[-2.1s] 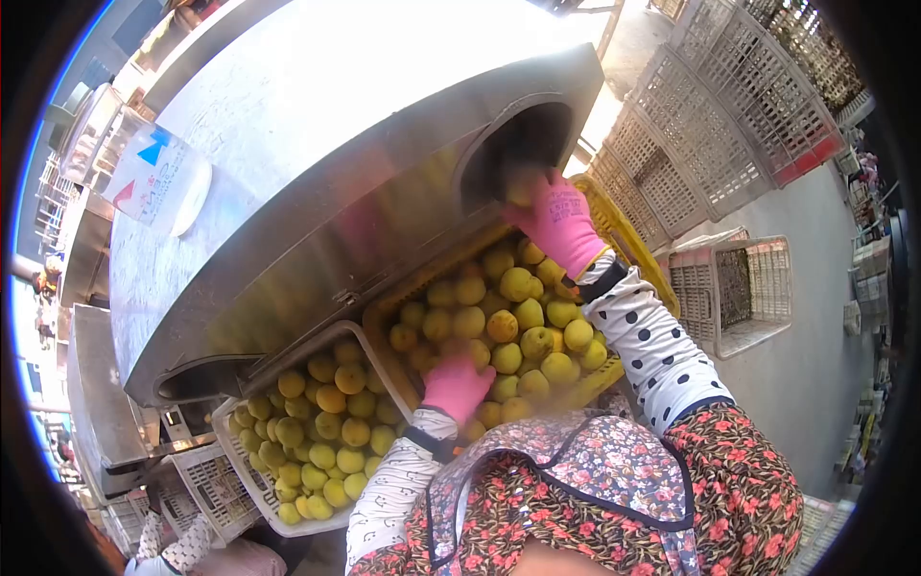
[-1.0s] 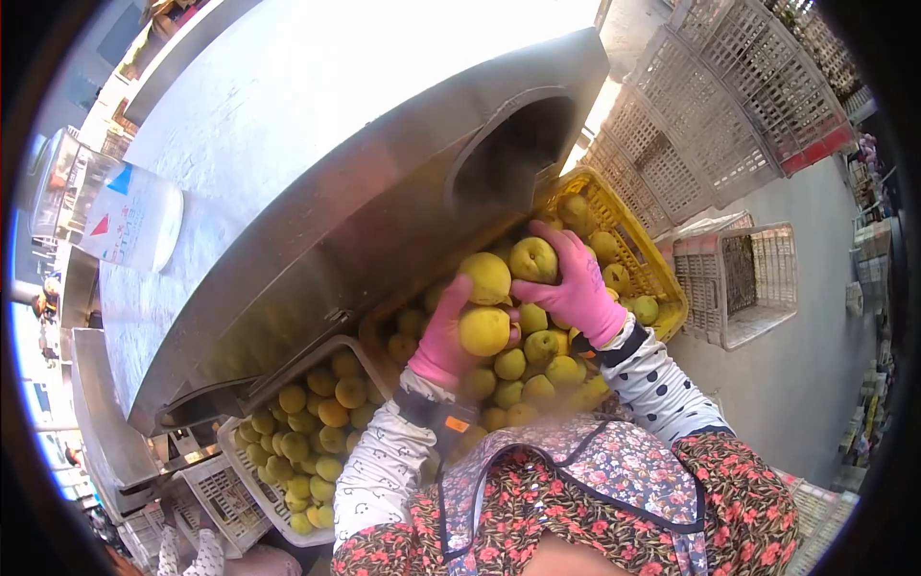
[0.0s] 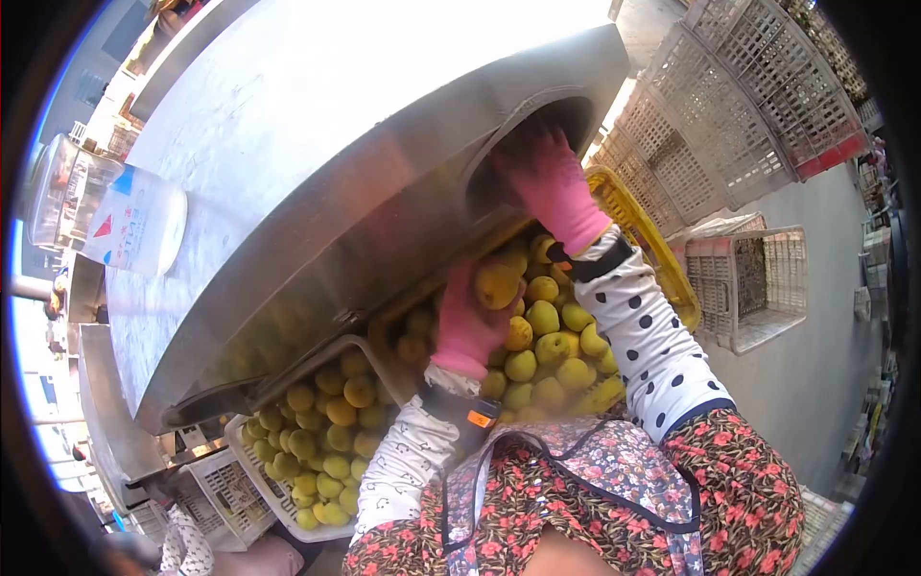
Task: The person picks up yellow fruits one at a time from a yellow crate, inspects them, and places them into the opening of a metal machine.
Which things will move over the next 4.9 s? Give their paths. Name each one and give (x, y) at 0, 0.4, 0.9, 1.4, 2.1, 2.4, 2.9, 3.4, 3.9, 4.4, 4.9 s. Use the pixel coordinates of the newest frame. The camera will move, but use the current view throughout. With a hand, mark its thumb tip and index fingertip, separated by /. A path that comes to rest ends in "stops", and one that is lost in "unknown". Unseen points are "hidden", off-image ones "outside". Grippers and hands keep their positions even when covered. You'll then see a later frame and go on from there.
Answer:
yellow fruit: (497, 284) (533, 212) hidden hidden hidden hidden hidden hidden hidden hidden hidden
yellow fruit: hidden hidden (596, 240) (572, 265) hidden hidden hidden hidden hidden hidden hidden
yellow fruit: hidden hidden hidden (480, 294) (485, 302) (520, 250) hidden hidden hidden hidden hidden
yellow fruit: hidden hidden (511, 335) (501, 342) (486, 352) (505, 339) (497, 278) (524, 206) hidden hidden hidden
yellow-green fruit: hidden hidden hidden hidden hidden hidden hidden hidden (540, 318) (557, 276) (525, 190)
left hand: (518, 291)/(490, 266) (520, 280)/(512, 260) (514, 337)/(517, 311) (501, 341)/(485, 314) (452, 292)/(494, 298) (494, 273)/(527, 284) (525, 297)/(499, 266) (493, 251)/(499, 238) (519, 385)/(518, 346) (525, 387)/(519, 346) (533, 390)/(514, 355)
right hand: (503, 175)/(522, 125) (518, 237)/(539, 187) (585, 250)/(592, 219) (574, 257)/(563, 243) (497, 206)/(523, 142) (515, 277)/(525, 216) (505, 301)/(500, 241) (509, 229)/(526, 188) (521, 200)/(542, 178) (551, 300)/(558, 245) (528, 200)/(534, 167)

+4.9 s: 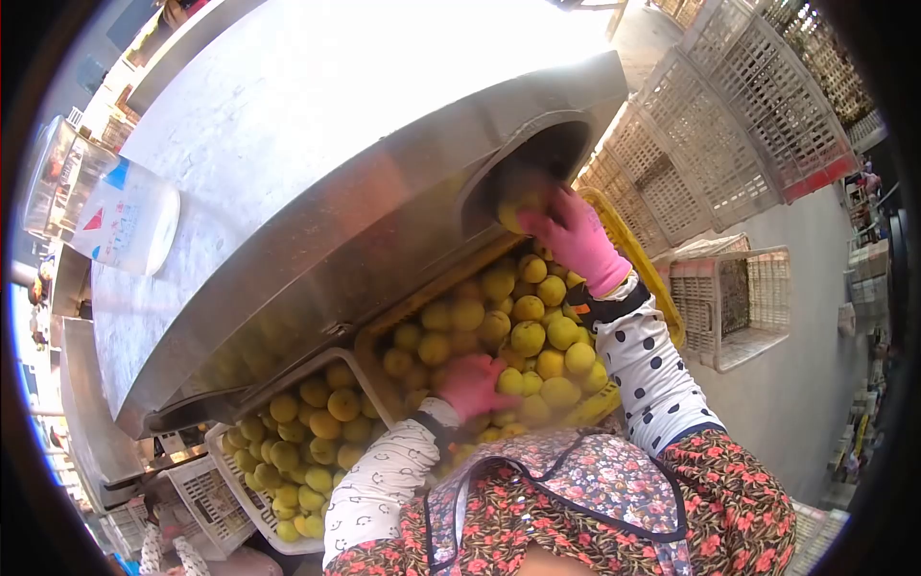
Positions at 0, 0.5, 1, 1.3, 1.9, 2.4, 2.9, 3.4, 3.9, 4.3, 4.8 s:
yellow-green fruit: (528, 338) (528, 338) (537, 326) (555, 275) (525, 210) hidden hidden hidden hidden hidden hidden
yellow-green fruit: hidden hidden hidden hidden (490, 325) (486, 311) (504, 293) (487, 295) (533, 218) hidden hidden
yellow fruit: hidden hidden hidden hidden (451, 321) (443, 310) (448, 305) (443, 299) (468, 289) (477, 292) (494, 188)
yellow-green fruit: (511, 383) (509, 380) (494, 327) (491, 312) (469, 368) (468, 358) (478, 354) (474, 344) (491, 335) (492, 338) (498, 318)
left hand: (518, 407)/(499, 373) (517, 402)/(498, 372) (504, 344)/(482, 310) (494, 317)/(492, 302) (418, 322)/(478, 312) (399, 312)/(472, 290) (389, 318)/(478, 285) (401, 313)/(473, 291) (427, 301)/(491, 276) (460, 302)/(488, 291) (513, 307)/(499, 292)
right hand: (522, 221)/(527, 187) (496, 166)/(517, 141) (540, 338)/(529, 303) (564, 278)/(549, 243) (516, 220)/(533, 184) (521, 252)/(537, 187) (569, 311)/(554, 238) (492, 199)/(520, 156) (522, 238)/(544, 192) (487, 197)/(511, 159) (502, 215)/(518, 175)

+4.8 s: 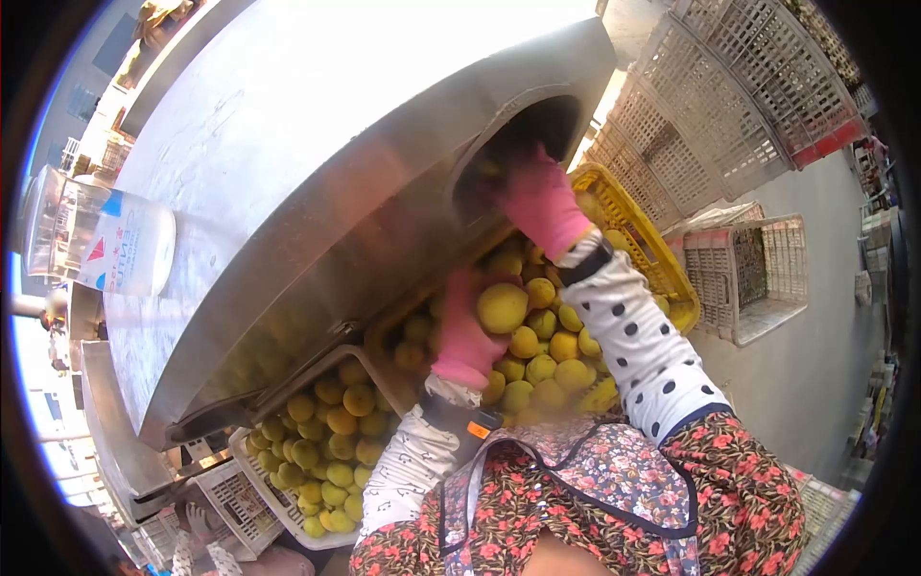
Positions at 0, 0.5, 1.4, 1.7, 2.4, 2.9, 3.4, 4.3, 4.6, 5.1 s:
yellow-green fruit: (502, 307) (515, 235) hidden hidden hidden hidden hidden hidden hidden hidden
yellow-green fruit: hidden hidden hidden (537, 382) (509, 342) (506, 289) hidden hidden hidden hidden
left hand: (516, 295)/(502, 280) (466, 271)/(496, 260) (498, 400)/(504, 373) (534, 339)/(552, 337) (484, 333)/(507, 315) (499, 339)/(498, 315) (546, 426)/(541, 379) (558, 382)/(549, 363) (575, 391)/(571, 366) (497, 365)/(495, 338)
right hand: (500, 200)/(513, 157) (504, 262)/(520, 197) (540, 313)/(533, 280) (565, 364)/(538, 312) (488, 190)/(498, 150) (487, 310)/(517, 244) (481, 164)/(491, 136) (518, 227)/(520, 175) (484, 188)/(507, 154) (497, 287)/(504, 255)

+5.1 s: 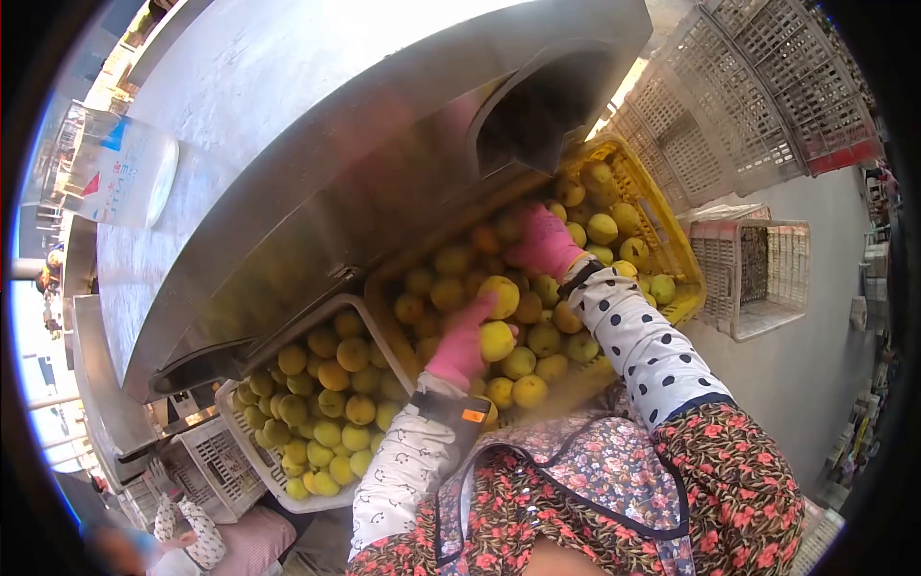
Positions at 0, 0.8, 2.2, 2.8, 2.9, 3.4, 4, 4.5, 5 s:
yellow-green fruit: (498, 297) (520, 241) hidden hidden hidden hidden hidden hidden hidden
yellow fruit: (495, 341) (510, 313) hidden hidden hidden hidden hidden hidden hidden
yellow-green fruit: hidden hidden (545, 291) (565, 280) (557, 283) (548, 146) hidden hidden hidden
yellow fruit with dark spot: hidden hidden hidden (523, 352) (510, 329) (520, 263) (508, 236) (517, 128) hidden
yellow fruit: hidden hidden hidden hidden (487, 313) (473, 247) (443, 238) (463, 247) (500, 209)
left hand: (502, 325)/(501, 297) (482, 240)/(534, 252) (531, 406)/(537, 368) (534, 373)/(535, 342) (462, 303)/(512, 303) (433, 253)/(495, 226) (436, 251)/(486, 211) (432, 249)/(479, 231) (489, 224)/(518, 205)
right hand: (506, 246)/(515, 215) (522, 270)/(525, 200) (506, 136)/(524, 113) (562, 298)/(566, 258) (560, 293)/(550, 253) (530, 169)/(562, 120) (509, 267)/(516, 189) (512, 149)/(532, 126) (491, 249)/(519, 169)

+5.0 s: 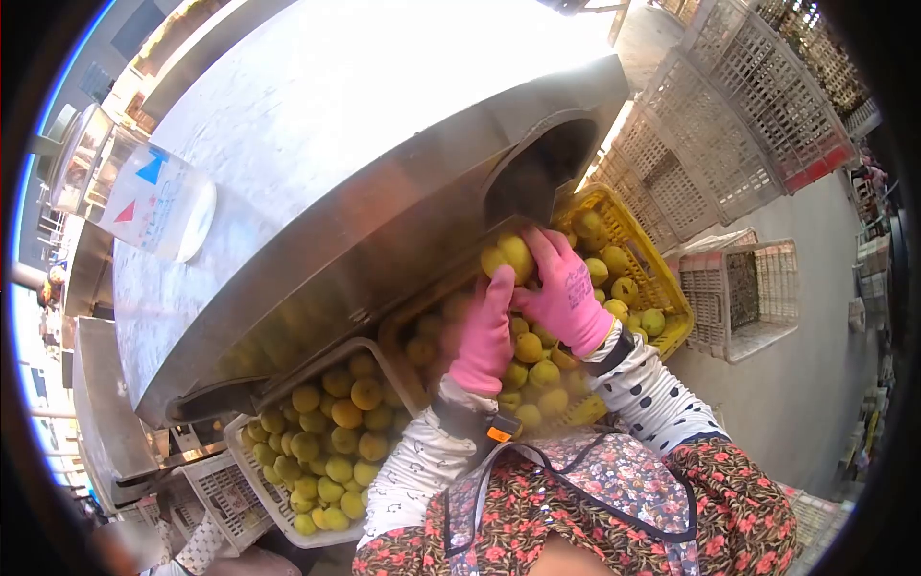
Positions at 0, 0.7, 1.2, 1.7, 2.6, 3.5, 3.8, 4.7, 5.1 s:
yellow-green fruit: hidden (588, 331) (556, 326) (519, 182) hidden hidden hidden hidden hidden
yellow fruit: hidden hidden hidden hidden (506, 345) (516, 265) hidden hidden hidden
orange-yellow fruit: hidden hidden hidden hidden hidden hidden (495, 285) (536, 290) (551, 236)
yellow fruit: hidden hidden hidden hidden hidden hidden hidden (485, 341) (520, 296)
left hand: (498, 273)/(521, 255) (484, 373)/(472, 330) (541, 319)/(558, 322) (453, 307)/(452, 301) (511, 316)/(523, 309) (482, 257)/(510, 253) (511, 331)/(492, 309) (493, 335)/(496, 318) (515, 259)/(524, 245)
right hand: (499, 294)/(522, 224) (586, 346)/(589, 312) (554, 353)/(552, 295) (508, 202)/(526, 166) (520, 327)/(517, 269) (514, 293)/(515, 241) (504, 187)/(533, 164) (539, 317)/(534, 267) (546, 260)/(561, 207)

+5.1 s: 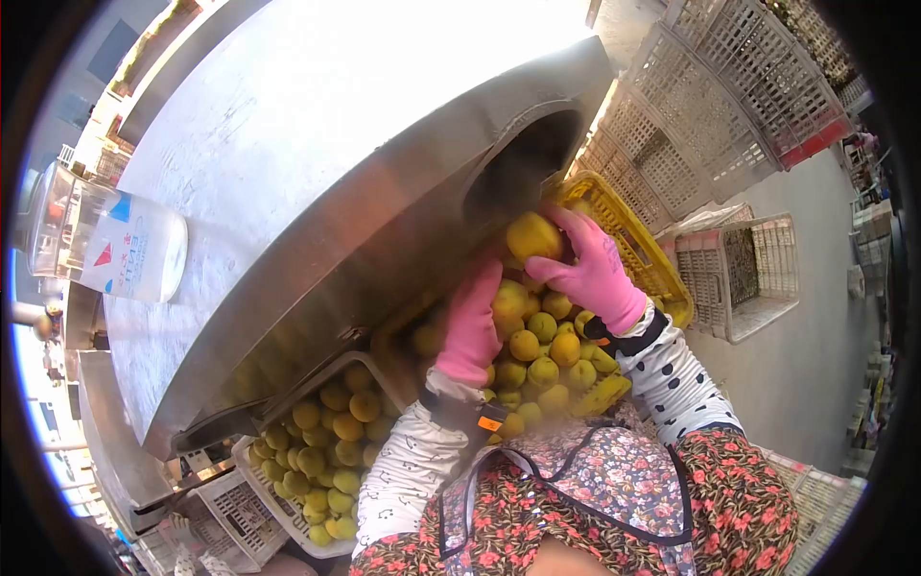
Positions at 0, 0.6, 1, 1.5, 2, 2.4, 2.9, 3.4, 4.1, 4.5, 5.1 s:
yellow fruit: (507, 302) (503, 265) hidden hidden hidden hidden hidden hidden hidden hidden hidden
yellow-green fruit: hidden hidden hidden (436, 336) (516, 288) (522, 204) hidden hidden hidden hidden hidden
yellow fruit: hidden hidden hidden hidden hidden hidden hidden (458, 364) (485, 288) (495, 169) hidden
left hand: (498, 266)/(509, 247) (478, 268)/(496, 251) (474, 308)/(470, 297) (443, 349)/(421, 331) (482, 286)/(502, 262) (447, 338)/(439, 315) (473, 399)/(476, 366) (471, 356)/(465, 336) (508, 295)/(490, 269) (447, 317)/(430, 311) (432, 342)/(426, 328)
right hand: (531, 265)/(544, 206) (498, 291)/(498, 228) (478, 188)/(494, 162) (481, 349)/(463, 315) (510, 316)/(516, 254) (512, 219)/(531, 180) (481, 308)/(482, 289) (473, 329)/(466, 288) (493, 234)/(513, 176) (484, 178)/(500, 153) (564, 367)/(567, 346)

